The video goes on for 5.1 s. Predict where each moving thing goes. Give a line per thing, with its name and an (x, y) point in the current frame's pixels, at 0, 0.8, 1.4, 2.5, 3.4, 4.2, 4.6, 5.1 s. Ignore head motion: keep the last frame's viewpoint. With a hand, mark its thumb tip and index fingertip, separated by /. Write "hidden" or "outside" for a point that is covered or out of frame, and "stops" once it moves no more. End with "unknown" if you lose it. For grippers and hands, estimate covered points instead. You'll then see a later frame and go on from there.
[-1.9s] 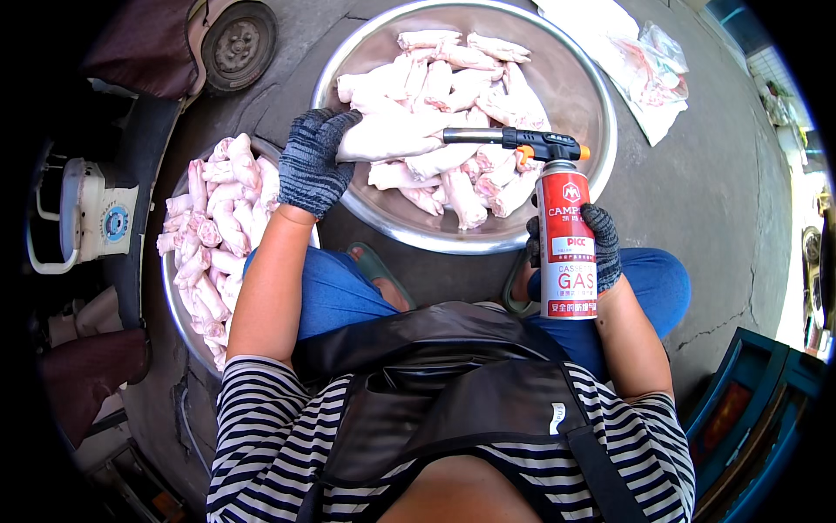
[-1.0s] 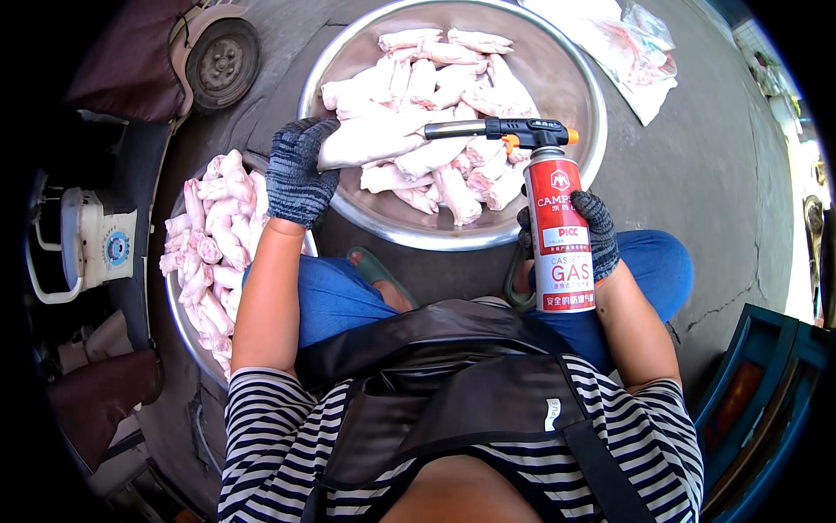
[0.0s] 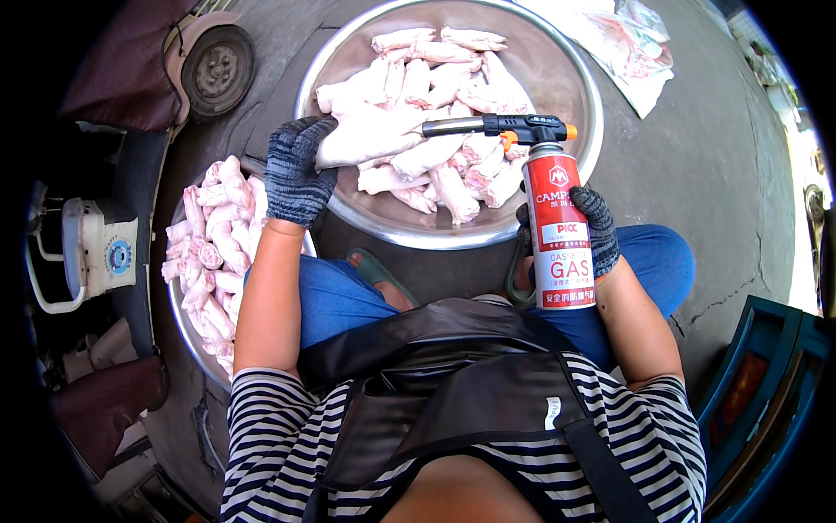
gas torch with red canister: (558, 211) (611, 199) (605, 198) (598, 214) (621, 251) (586, 246) (590, 235) (596, 227)
pale pig trotter: (370, 139) (504, 102) (519, 106) stops
pale pig trotter: hidden (235, 220) (235, 220) (270, 213) (331, 192) (390, 166) (401, 159) (403, 156)
left hand: (329, 159)/(333, 123) (466, 114)/(465, 78) (257, 204)/(243, 188) (252, 189)/(250, 167) (354, 209)/(380, 197) (350, 187)/(343, 164) (358, 177)/(353, 152) (354, 173)/(351, 145)
right hand: (578, 189)/(529, 191) (641, 182)/(598, 164) (631, 182)/(590, 168) (626, 196)/(581, 175) (654, 237)/(607, 207) (612, 239)/(564, 218) (605, 221)/(565, 206) (605, 209)/(575, 201)

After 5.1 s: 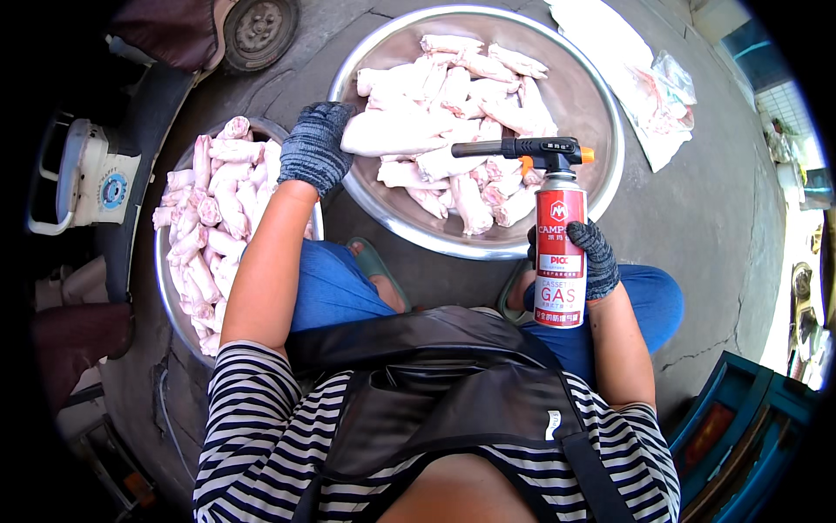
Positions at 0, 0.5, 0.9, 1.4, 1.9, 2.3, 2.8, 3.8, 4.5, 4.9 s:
pale pig trotter: (397, 133) (398, 138) (404, 146) (401, 149) (399, 155) (398, 154) (396, 152) (386, 137) (394, 144) (397, 146)
left hand: (347, 138)/(352, 110) (353, 142)/(358, 112) (361, 153)/(368, 122) (362, 155)/(368, 127) (354, 153)/(371, 132) (356, 154)/(371, 131) (355, 154)/(369, 131) (347, 146)/(348, 121) (357, 153)/(362, 124) (360, 155)/(365, 126)
right hand: (573, 225)/(545, 212) (580, 222)/(543, 214) (588, 223)/(545, 217) stops

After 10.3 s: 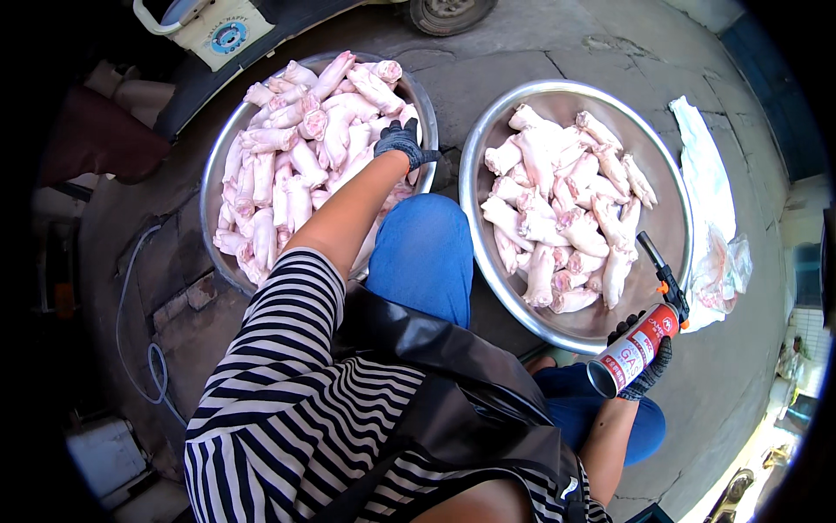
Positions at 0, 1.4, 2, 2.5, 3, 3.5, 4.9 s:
gas torch with red canister: (639, 344) (644, 350) (655, 350) (644, 342) (640, 340) stops
pale pig trotter: hidden (367, 160) (565, 158) (558, 180) (558, 185) (558, 188) (547, 196)
left hand: (436, 158)/(409, 120) (400, 172)/(396, 154) (519, 148)/(537, 120) (521, 166)/(537, 145) (525, 180)/(541, 153) (523, 177)/(543, 153) (505, 189)/(537, 164)
right hand: (670, 342)/(646, 313) (677, 352)/(653, 317) (684, 357)/(657, 314) (668, 343)/(634, 315) (662, 339)/(636, 309) (659, 336)/(632, 310) (662, 340)/(627, 314)

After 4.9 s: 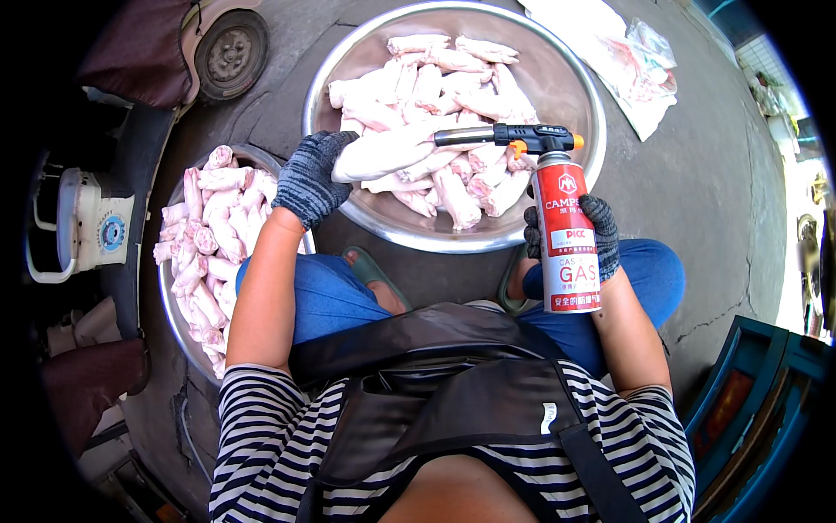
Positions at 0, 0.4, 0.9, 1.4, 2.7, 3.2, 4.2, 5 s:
left hand: (347, 179)/(353, 137) (343, 178)/(352, 135) (349, 174)/(363, 139) (339, 171)/(336, 133) (345, 178)/(343, 133) stops

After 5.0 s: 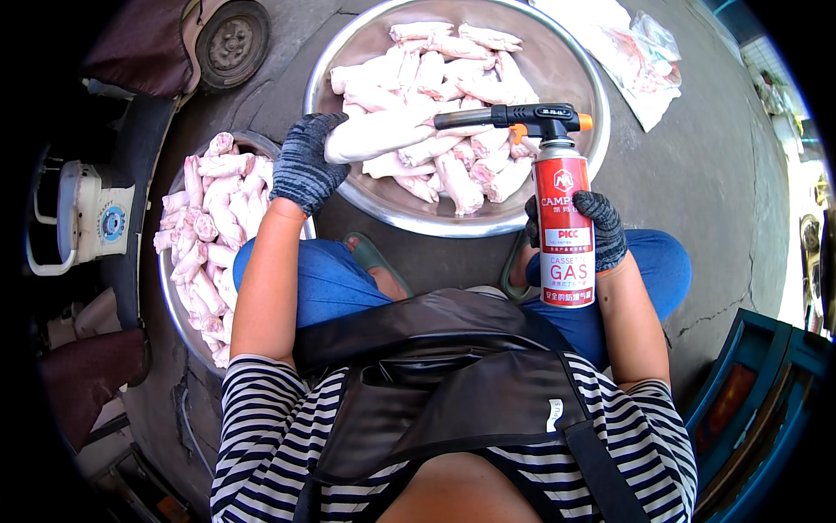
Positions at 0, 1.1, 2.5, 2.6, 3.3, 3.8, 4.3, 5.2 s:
gas torch with red canister: (564, 212) (572, 215) (570, 214) (573, 202) (591, 180) (555, 163) (560, 178) (565, 219)
pale pig trotter: (380, 133) (365, 138) (369, 132) (384, 117) (508, 137) stops
pale pig trotter: hidden hidden hidden hidden (253, 233) (255, 222) (202, 190) (364, 115)
left hand: (342, 157)/(345, 119) (334, 169)/(336, 120) (341, 157)/(341, 113) (358, 147)/(353, 103) (214, 224)/(205, 220) (274, 243)/(249, 234) (212, 201)/(242, 170) (321, 134)/(323, 100)
right hand: (582, 195)/(538, 187) (593, 196)/(543, 184) (591, 195)/(543, 184) (596, 182)/(548, 174) (620, 158)/(574, 146) (582, 135)/(536, 134) (594, 154)/(542, 137) (593, 204)/(542, 188)

